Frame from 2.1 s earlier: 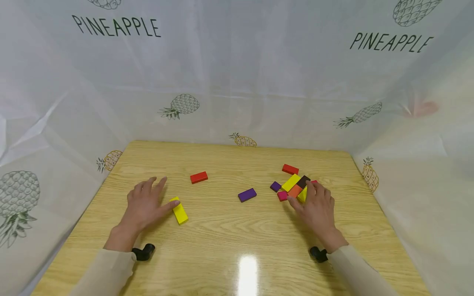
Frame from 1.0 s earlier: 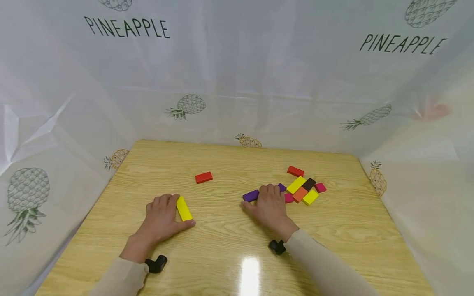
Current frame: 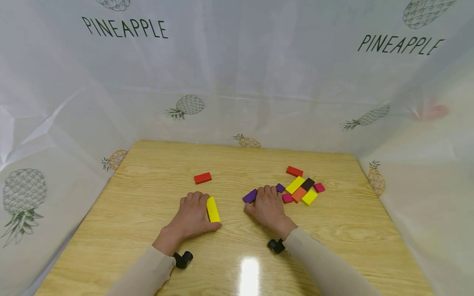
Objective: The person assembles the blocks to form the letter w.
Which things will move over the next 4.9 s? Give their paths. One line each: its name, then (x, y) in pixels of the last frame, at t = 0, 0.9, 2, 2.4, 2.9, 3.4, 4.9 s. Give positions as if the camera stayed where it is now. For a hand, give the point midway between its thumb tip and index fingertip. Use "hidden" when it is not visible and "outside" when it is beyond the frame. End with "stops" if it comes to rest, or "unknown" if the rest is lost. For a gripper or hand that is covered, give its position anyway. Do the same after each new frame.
long yellow block: (213, 210) (202, 211) stops
purple rectangular block: (250, 197) (250, 196) (250, 195) (230, 187) (204, 189) (193, 191) (196, 190)
left hand: (214, 215) (204, 213) stops
right hand: (256, 204) (256, 204) (254, 200) (234, 190) (206, 191) (195, 193) (196, 193)

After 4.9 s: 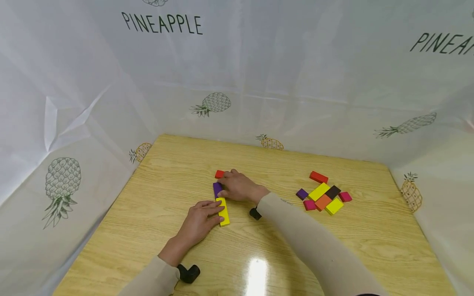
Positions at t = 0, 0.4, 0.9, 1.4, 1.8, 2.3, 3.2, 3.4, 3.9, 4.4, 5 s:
small purple square block: (302, 194) (302, 194) (302, 194) (302, 194) (302, 194) (302, 194) (303, 194) (302, 194) (296, 194) (280, 198) (259, 210)
right hand: (217, 191) (218, 191) (218, 190) (219, 189) (233, 188) (264, 194) (310, 198) (311, 199) (304, 199) (286, 202) (264, 215)

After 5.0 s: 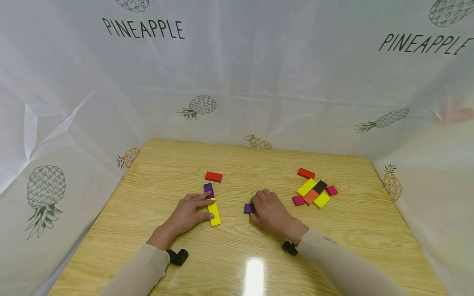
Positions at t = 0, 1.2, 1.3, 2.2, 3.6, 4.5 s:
small purple square block: (249, 208) (225, 227) stops
right hand: (254, 212) (229, 231) stops

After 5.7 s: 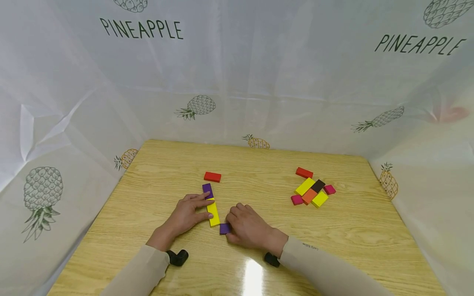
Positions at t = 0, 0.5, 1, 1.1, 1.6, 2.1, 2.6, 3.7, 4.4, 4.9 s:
red rectangular block: (213, 177) (213, 177) (213, 177) (213, 177) (212, 178) (216, 177) (237, 178) (244, 186) stops
right hand: (228, 232) (228, 223) (224, 193) (222, 188) (218, 180) (224, 181) (245, 183) (245, 186) (248, 187) (251, 186)

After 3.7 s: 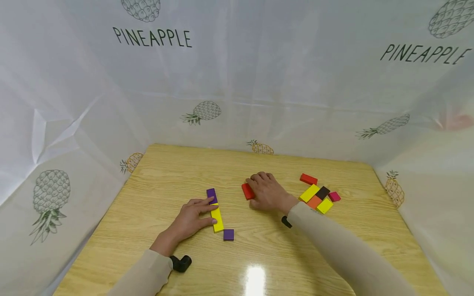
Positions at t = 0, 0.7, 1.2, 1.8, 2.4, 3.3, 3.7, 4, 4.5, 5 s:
red rectangular block: (248, 192) (250, 190) (251, 189) (247, 203) (241, 218) stops
right hand: (250, 191) (253, 192) (255, 191) (251, 207) (245, 223) (243, 225) (242, 225) (248, 217) (274, 203) (311, 206)

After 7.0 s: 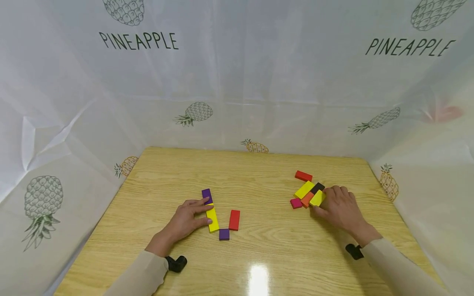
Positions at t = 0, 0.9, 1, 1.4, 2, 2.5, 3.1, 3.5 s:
short yellow block: (317, 198) (275, 192) (269, 192) (250, 193) (238, 194) (237, 195) (236, 198) (236, 201)
right hand: (325, 204) (280, 196) (274, 196) (254, 196) (241, 198) (239, 199) (240, 200) (239, 203)

